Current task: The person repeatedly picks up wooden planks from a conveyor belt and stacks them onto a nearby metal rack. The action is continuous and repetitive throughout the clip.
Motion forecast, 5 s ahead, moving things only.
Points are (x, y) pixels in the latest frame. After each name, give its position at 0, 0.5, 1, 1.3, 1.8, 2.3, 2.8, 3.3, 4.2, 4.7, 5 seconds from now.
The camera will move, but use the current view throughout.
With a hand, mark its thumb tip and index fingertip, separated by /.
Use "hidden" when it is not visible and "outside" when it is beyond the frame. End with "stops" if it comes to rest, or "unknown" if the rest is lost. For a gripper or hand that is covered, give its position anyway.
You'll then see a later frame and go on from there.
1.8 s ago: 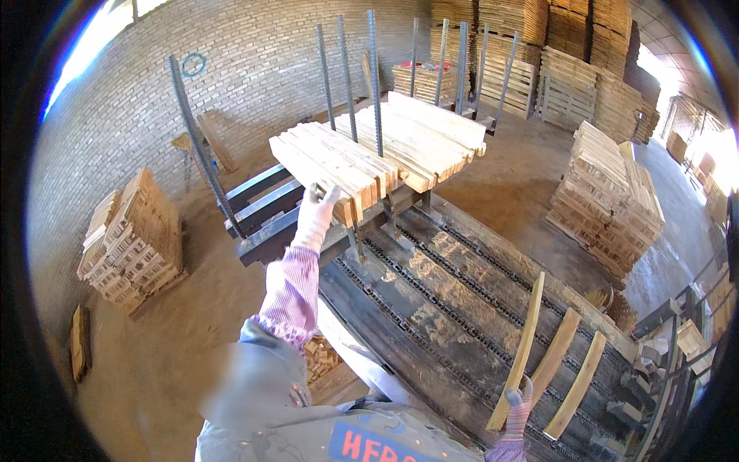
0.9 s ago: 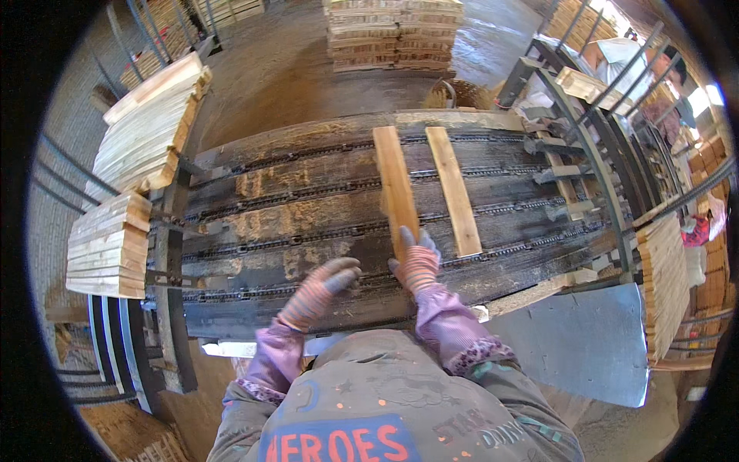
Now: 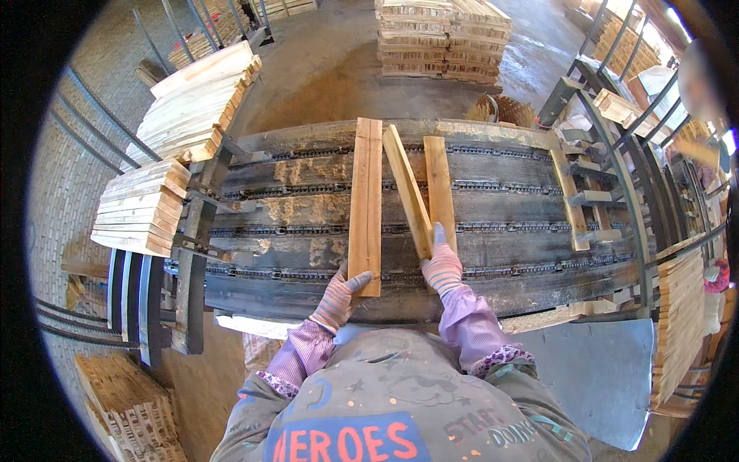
pale wooden plank: (408, 191) (397, 177) (372, 182) (430, 197) (501, 172) (507, 196) (479, 210) (507, 185) (475, 208) (512, 200) (506, 201)
brownish wooden plank: (366, 206) (356, 218) (327, 226) (358, 186) (334, 192) (416, 195) (455, 216) (453, 195) (436, 218) (415, 216) (327, 201)
wooden plank: (440, 191) (440, 191) (440, 191) (378, 207) (380, 203) (507, 212) (529, 225) (519, 206) (460, 221) (427, 217) (335, 204)
wooden plank: (569, 196) (569, 196) (569, 196) (569, 196) (535, 193) (520, 213) (521, 230) (514, 212) (459, 221) (429, 217) (341, 201)
reddish wooden plank: hidden (589, 208) (589, 208) (589, 208) (589, 208) (589, 208) (589, 208) (531, 190) (473, 222) (435, 217) (349, 203)
left hand: (367, 274)/(364, 258) (358, 283)/(357, 268) (340, 285)/(332, 268) (360, 253)/(340, 225) (338, 235)/(335, 227) (412, 245)/(424, 241) (477, 276)/(459, 249) (478, 263)/(461, 234) (452, 258)/(448, 251) (429, 277)/(401, 251) (359, 297)/(324, 252)
right hand: (422, 258)/(433, 231) (388, 260)/(405, 220) (381, 252)/(393, 222) (446, 263)/(446, 232) (504, 242)/(521, 216) (507, 252)/(499, 234) (486, 274)/(490, 241) (497, 240)/(509, 219) (487, 281)/(487, 247) (518, 271)/(516, 240) (519, 268)/(512, 236)

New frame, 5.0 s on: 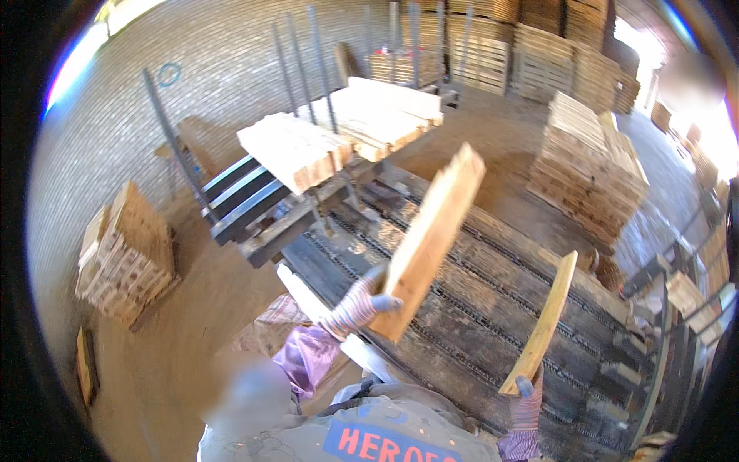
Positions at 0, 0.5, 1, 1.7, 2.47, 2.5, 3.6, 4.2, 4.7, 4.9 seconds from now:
pale wooden plank: (545, 323) (523, 303) (502, 251) (393, 94) stops
brownish wooden plank: (425, 240) (242, 158) (258, 180) (258, 180) hidden hidden hidden hidden hidden hidden
wooden plank: (430, 240) (248, 158) (265, 177) (265, 177) hidden hidden hidden hidden hidden hidden
wooden plank: (434, 243) (253, 158) (271, 173) (271, 173) hidden hidden hidden hidden hidden hidden
reddish wooden plank: (439, 245) (257, 159) (277, 170) (277, 170) hidden hidden hidden hidden hidden hidden
orange-tan wooden plank: hidden hidden hidden hidden (583, 316) (583, 316) (574, 332) (543, 348) (557, 351) (563, 352)
left hand: (402, 304)/(400, 268) (279, 171)/(254, 171) (339, 212)/(341, 188) (382, 315)/(390, 317) (383, 296)/(392, 298) (383, 297)/(392, 300) (440, 390)/(449, 390) (501, 377)/(504, 375) (512, 389)/(513, 378) (516, 390)/(516, 379)
right hand: (521, 377)/(534, 356) (508, 367)/(516, 337) (489, 311)/(494, 286) (430, 115)/(426, 98) (488, 314)/(496, 310) (489, 332)/(497, 330) (535, 366)/(563, 365) (499, 396)/(502, 383) (555, 393)/(561, 376) (553, 398)/(553, 377)

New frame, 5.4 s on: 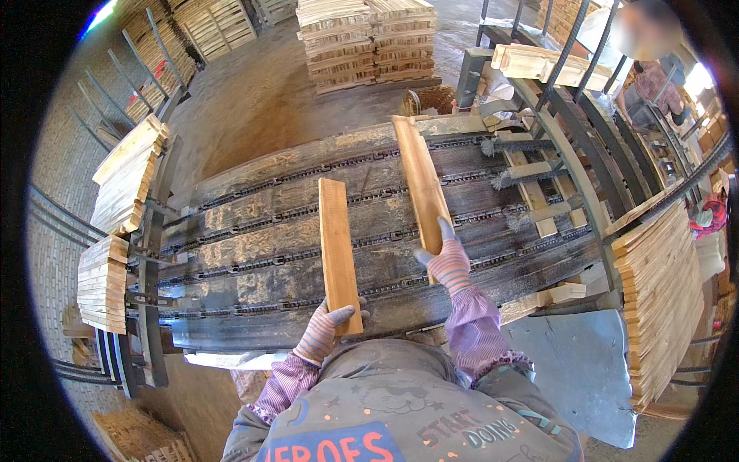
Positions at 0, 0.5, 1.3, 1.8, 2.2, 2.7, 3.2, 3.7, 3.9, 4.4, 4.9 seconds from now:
orange-tan wooden plank: (338, 254) (345, 251) (343, 252) (344, 232) (361, 227) (357, 242) (383, 241) (357, 239) (366, 231) (385, 240) (332, 233)
wooden plank with dark streak: (424, 191) (420, 213) (380, 208) (361, 222) (374, 221) (368, 234) (393, 231) (368, 232) (376, 225) (408, 226) (444, 159)
wooden plank: (420, 199) (399, 223) (354, 244) (348, 230) (366, 226) (365, 238) (392, 236) (365, 236) (373, 229) (395, 233) (335, 234)
wooden plank: (528, 188) (528, 188) (528, 188) (444, 198) (407, 226) (467, 180) (417, 229) (475, 187) (466, 196) (423, 230) (446, 166)
wooden plank: (563, 185) (563, 185) (563, 185) (563, 185) (563, 185) (461, 192) (425, 234) (470, 189) (460, 199) (429, 231) (450, 169)
wooden plank: hidden hidden (531, 209) (531, 209) (531, 209) (531, 209) (531, 209) (467, 197) (456, 203) (439, 234) (454, 174)
left hand: (353, 307)/(354, 293) (358, 302)/(360, 289) (366, 310)/(354, 278) (368, 298)/(365, 268) (384, 281)/(375, 251) (369, 293)/(359, 254) (396, 297)/(379, 255) (369, 296)/(359, 256) (380, 290)/(367, 250) (384, 282)/(383, 259) (344, 306)/(315, 282)
right hand: (418, 253)/(440, 220) (425, 263)/(414, 250) (398, 275)/(399, 233) (446, 243)/(460, 214) (412, 269)/(414, 246) (457, 243)/(477, 211) (404, 276)/(414, 245) (470, 256)/(488, 218) (457, 252)/(476, 217) (405, 271)/(404, 260) (393, 271)/(405, 239)

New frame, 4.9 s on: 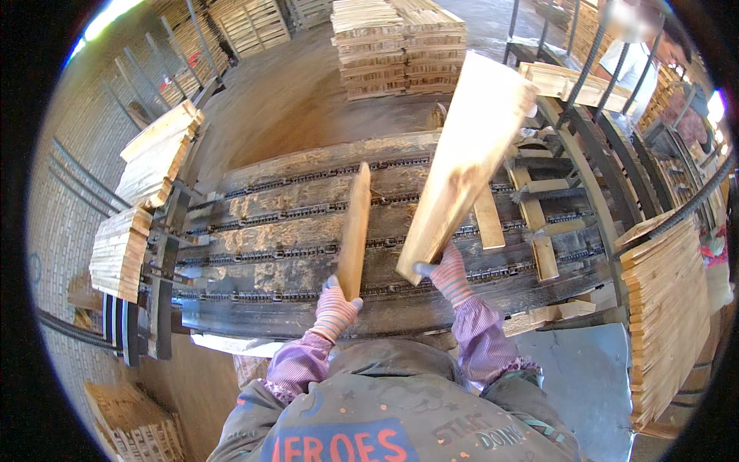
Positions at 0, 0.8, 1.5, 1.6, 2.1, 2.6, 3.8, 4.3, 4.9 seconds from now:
orange-tan wooden plank: (354, 231) (105, 282) (109, 309) (108, 309) (114, 311) (114, 311) hidden hidden hidden
wooden plank with dark streak: (464, 167) (383, 199) (253, 159) (217, 123) (142, 126) (160, 131) stops
wooden plank: (358, 231) (107, 278) (109, 303) (109, 303) (114, 302) (114, 302) hidden hidden hidden
wooden plank: (468, 170) (377, 201) (228, 167) (187, 136) (125, 138) (139, 150) hidden hidden hidden
wooden plank: (471, 172) (363, 207) (209, 173) (171, 143) (121, 136) (137, 146) hidden hidden hidden
wooden plank: (475, 174) (363, 207) (205, 173) (168, 143) (121, 134) (136, 142) hidden hidden hidden
wooden plank: (486, 214) (486, 214) (486, 214) (486, 214) (486, 214) (486, 214) (302, 226) (387, 216) (423, 226)
wooden plank: (533, 225) (533, 225) (533, 225) (533, 225) (533, 225) (533, 225) (352, 221) (395, 215) (441, 226)
left hand: (361, 301)/(334, 277) (146, 330)/(119, 326) (136, 305)/(107, 307) (137, 308)/(107, 310) (123, 323)/(110, 315) (116, 327)/(104, 317) (309, 263)/(295, 241) (388, 295)/(389, 283) (436, 270)/(445, 270)
right hand: (411, 269)/(424, 240) (406, 259)/(407, 248) (282, 219)/(287, 199) (242, 193)/(252, 168) (162, 130)/(161, 109) (199, 133)/(200, 109) (344, 298)/(363, 264) (405, 295)/(422, 256) (443, 277)/(451, 244)

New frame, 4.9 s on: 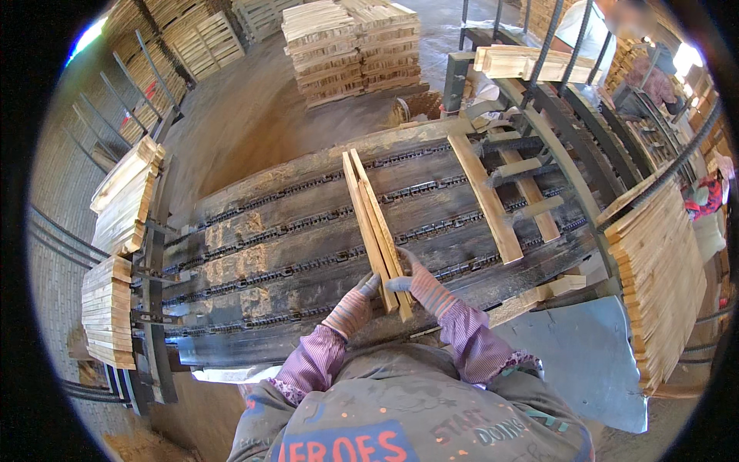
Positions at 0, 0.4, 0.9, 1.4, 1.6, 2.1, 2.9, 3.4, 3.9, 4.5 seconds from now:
wooden plank: (368, 231) (343, 237) (363, 232) (375, 237) (364, 240) (360, 220) (308, 246) (288, 270) (76, 363) (97, 365)
wooden plank: (380, 231) (448, 176) (440, 211) (397, 231) (416, 201) (428, 204) (437, 170) (437, 165) (391, 197) (281, 189)
reddish wooden plank: (387, 240) (452, 180) (448, 207) (389, 245) (372, 243) (368, 223) (311, 245) (292, 271) (80, 359) (99, 358)
wooden plank: (485, 196) (446, 196) (453, 201) (403, 237) (416, 217) (421, 207) (435, 174) (442, 156) (384, 200) (248, 201)
brownish wooden plank: (529, 191) (529, 191) (529, 191) (529, 191) (529, 191) (417, 210) (423, 176) (415, 178) (374, 208) (247, 210)
left hand: (377, 277)/(391, 274) (366, 295)/(366, 285) (376, 280)/(369, 255) (393, 289)/(383, 263) (379, 300)/(371, 273) (388, 286)/(371, 254) (332, 301)/(310, 284) (302, 314)/(295, 300) (114, 380)/(90, 379) (130, 364)/(103, 366)
right hand: (386, 283)/(394, 248) (463, 251)/(471, 211) (462, 241)/(446, 235) (400, 282)/(405, 251) (424, 261)/(436, 226) (428, 259)/(437, 233) (419, 256)/(425, 229) (411, 260)/(423, 238) (417, 249)/(424, 236) (317, 246)/(322, 229)

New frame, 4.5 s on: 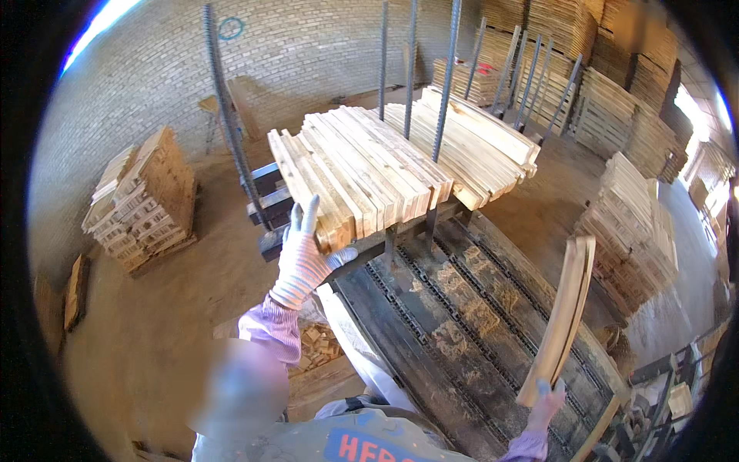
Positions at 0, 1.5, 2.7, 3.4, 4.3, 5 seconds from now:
wooden plank: (297, 185) (319, 197) hidden hidden hidden hidden
wooden plank: (562, 321) (471, 115) stops
reddish wooden plank: (307, 185) (328, 195) hidden hidden hidden hidden
wooden plank: (568, 322) (508, 127) hidden hidden hidden hidden
brownish wooden plank: (555, 320) (504, 138) hidden hidden hidden hidden
orange-tan wooden plank: (600, 427) (600, 427) (565, 414) (568, 423) (586, 422) (570, 431)
wooden plank: hidden (585, 425) (576, 421) (573, 428) (592, 432) (578, 440)
wooden plank: hidden hidden outside outside (607, 448) outside
left hand: (336, 244)/(302, 196) (294, 230)/(274, 195) (517, 432)/(519, 421) (520, 445)/(524, 426) (542, 449)/(548, 427) (535, 457)/(532, 439)
right hand: (539, 378)/(547, 370) (505, 413)/(516, 407) (530, 441)/(552, 430) (528, 442)/(536, 431) (560, 449)/(563, 441) (546, 441)/(529, 424)

